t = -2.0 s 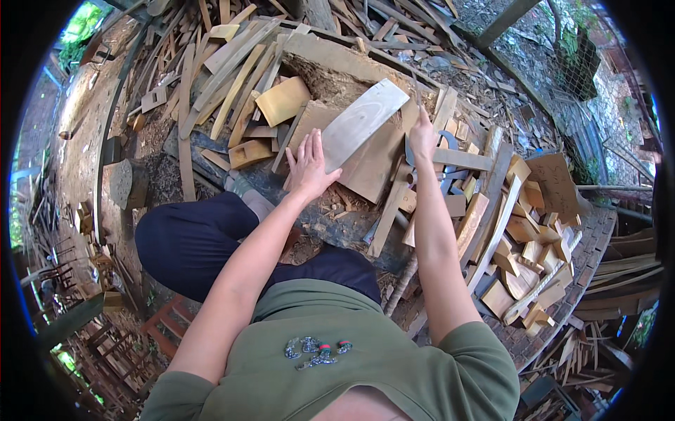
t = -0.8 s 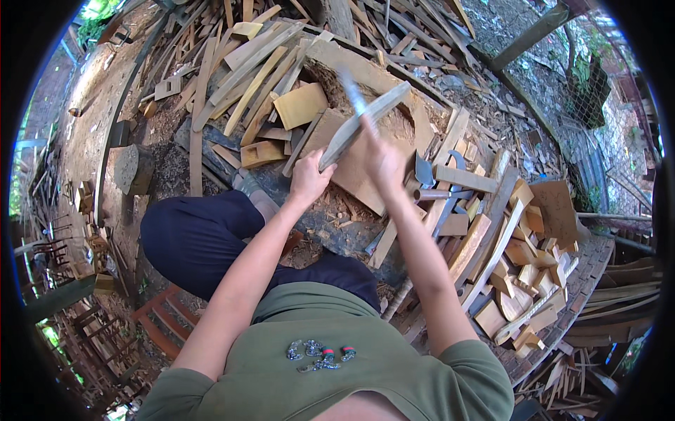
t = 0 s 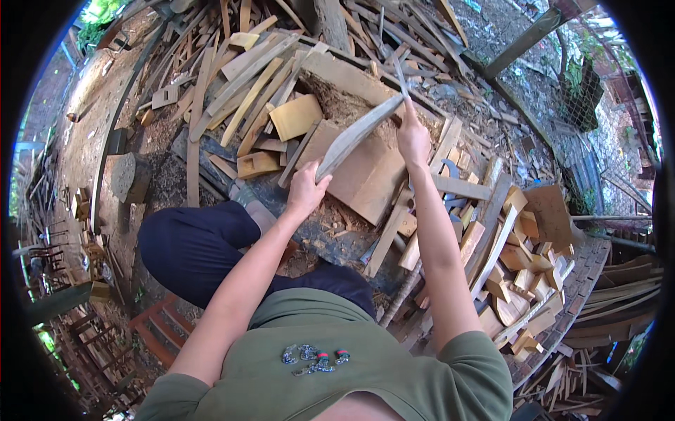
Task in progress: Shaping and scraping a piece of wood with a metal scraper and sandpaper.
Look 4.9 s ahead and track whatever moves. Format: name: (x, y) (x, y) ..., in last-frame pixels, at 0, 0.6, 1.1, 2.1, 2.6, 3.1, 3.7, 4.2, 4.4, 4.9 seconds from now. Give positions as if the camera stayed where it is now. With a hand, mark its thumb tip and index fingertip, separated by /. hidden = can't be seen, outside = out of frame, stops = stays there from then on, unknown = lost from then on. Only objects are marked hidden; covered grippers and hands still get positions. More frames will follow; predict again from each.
curved pale wooden slat: (356, 133) (369, 159) (368, 157) (368, 133) (363, 136) (367, 140) (368, 136) (372, 140) stops
long metal scraper blade: (402, 81) (426, 140) (414, 184) (399, 141) (388, 84) (359, 100) (333, 136) (314, 157) (353, 106) (310, 147)
left hand: (330, 177)/(321, 159) (317, 187)/(331, 166) (328, 183)/(322, 163) (349, 175)/(342, 148) (345, 182)/(335, 160) (347, 182)/(336, 160) (341, 184)/(334, 160) (341, 187)/(335, 167) (343, 182)/(337, 160) (337, 182)/(334, 175)
right hand: (408, 124)/(409, 100) (418, 148)/(435, 140) (389, 203)/(412, 196) (401, 190)/(412, 173) (395, 139)/(392, 112) (373, 158)/(367, 131) (357, 180)/(349, 153) (350, 194)/(337, 170) (370, 167)/(366, 138) (342, 193)/(331, 166)

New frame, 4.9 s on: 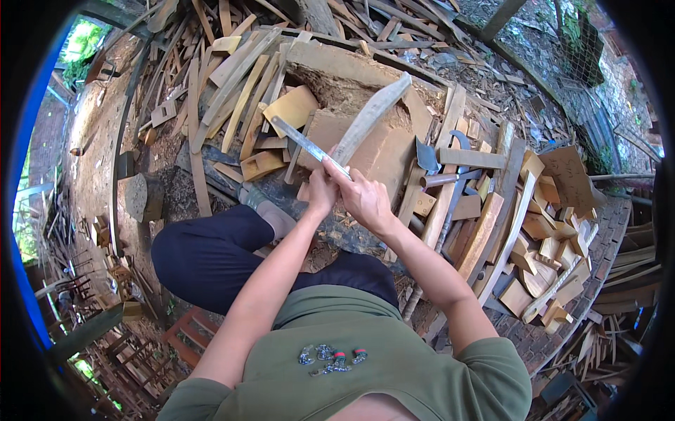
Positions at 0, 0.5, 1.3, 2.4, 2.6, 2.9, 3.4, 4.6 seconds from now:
long metal scraper blade: (303, 141) (325, 127) (338, 98) (370, 67) (368, 73) (345, 91) (375, 66) (326, 103)
left hand: (339, 170)/(336, 164) (348, 165)/(339, 140) (350, 164)/(342, 136) stops
right hand: (345, 181)/(328, 157) (363, 160)/(351, 134) (377, 147)/(364, 119) (387, 125)/(382, 96) (385, 131)/(382, 100) (381, 136)/(370, 108) (398, 119)/(389, 91) (368, 145)/(356, 118)

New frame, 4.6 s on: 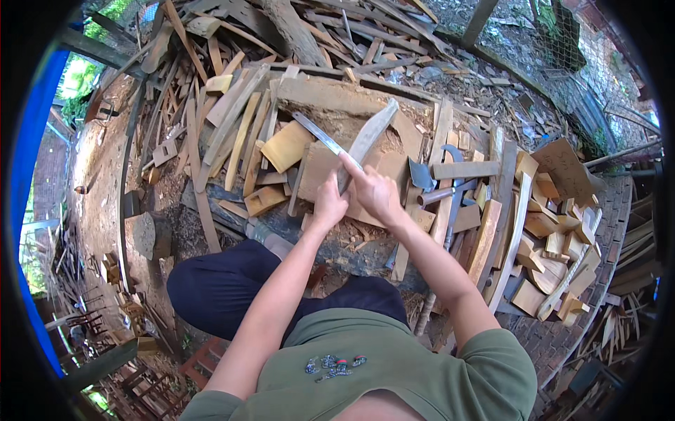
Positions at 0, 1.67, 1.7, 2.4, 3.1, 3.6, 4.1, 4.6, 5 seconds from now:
curved pale wooden slat: (364, 141) (363, 140) (364, 141) (358, 144) (364, 146) (376, 171) (341, 158) (361, 153) (359, 154)
long metal scraper blade: (320, 134) (338, 120) (332, 127) (379, 73) (418, 120) (440, 152) (377, 167) (349, 134) (369, 87)
left hand: (349, 189)/(339, 163) (347, 189)/(339, 161) (347, 188)/(339, 160) (347, 189)/(338, 160) (349, 193)/(339, 164) (319, 170)/(333, 146) (366, 196)/(330, 180) (349, 199)/(337, 171) (350, 202)/(335, 172)
right hand: (364, 170)/(349, 146) (367, 170)/(356, 144) (368, 170)/(356, 144) (394, 128)/(391, 101) (409, 95)/(415, 93) (422, 185)/(433, 171) (364, 229)/(395, 199) (371, 189)/(372, 164) (390, 143)/(383, 115)

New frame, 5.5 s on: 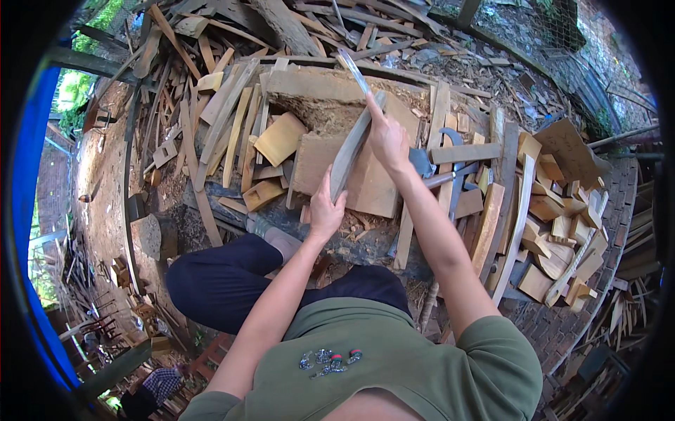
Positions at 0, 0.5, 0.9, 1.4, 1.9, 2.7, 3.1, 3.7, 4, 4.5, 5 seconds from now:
curved pale wooden slat: (351, 145) (352, 146) (349, 147) (352, 142) (365, 158) (363, 147) (360, 153) (358, 151) (360, 153) (356, 158) (346, 158)
long metal scraper blade: (354, 73) (352, 78) (359, 60) (384, 55) (361, 103) (350, 121) (344, 135) (367, 94) (404, 86) (359, 106) (333, 137)
left hand: (346, 194)/(330, 165) (347, 193)/(329, 166) (346, 193)/(328, 164) (343, 189)/(330, 165) (361, 201)/(331, 168) (361, 194)/(329, 159) (355, 208)/(325, 168) (352, 205)/(323, 163) (353, 201)/(335, 176) (353, 189)/(317, 159) (343, 208)/(310, 163)
right hand: (376, 130)/(366, 103) (373, 132)/(364, 104) (382, 118)/(374, 90) (399, 95)/(395, 74) (385, 147)/(375, 126) (384, 162)/(371, 138) (379, 177)/(369, 153) (387, 144)/(383, 120) (412, 121)/(415, 103) (378, 144)/(373, 126) (365, 183)/(356, 160)

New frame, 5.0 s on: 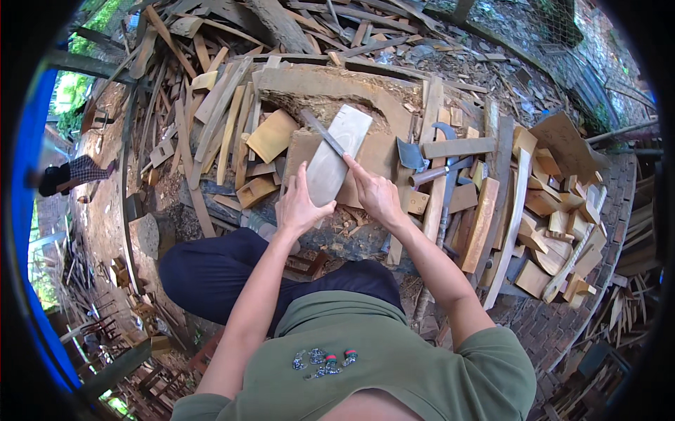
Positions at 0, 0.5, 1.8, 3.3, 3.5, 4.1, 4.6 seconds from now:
long metal scraper blade: (324, 134) (314, 143) (335, 118) (323, 126) (346, 92) (317, 123) (321, 124)
right hand: (357, 180)/(347, 156) (356, 177)/(341, 152) (364, 164)/(350, 140) (363, 162)/(352, 137) (369, 139)/(360, 116) (357, 158)/(339, 138) (357, 169)/(344, 146)

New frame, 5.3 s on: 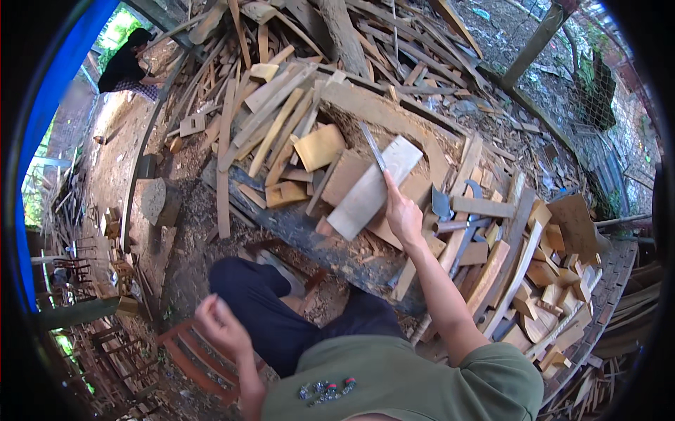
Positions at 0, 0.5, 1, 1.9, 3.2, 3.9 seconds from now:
long metal scraper blade: (372, 147) (375, 148) (395, 146) (389, 149) (392, 147) (391, 143)
small reddish wood block: (325, 227) (325, 227) (325, 227) (325, 227) (325, 227) (285, 220)
left hand: (225, 300)/(222, 294) (291, 295)/(301, 295) (318, 297)/(327, 296) (320, 294)/(321, 288) (325, 246)/(318, 234) (278, 225)/(281, 228)
right hand: (392, 195)/(390, 173) (399, 200)/(394, 173) (411, 197)/(409, 175) (405, 193)/(403, 170) (404, 193)/(405, 172) (395, 192)/(400, 171)

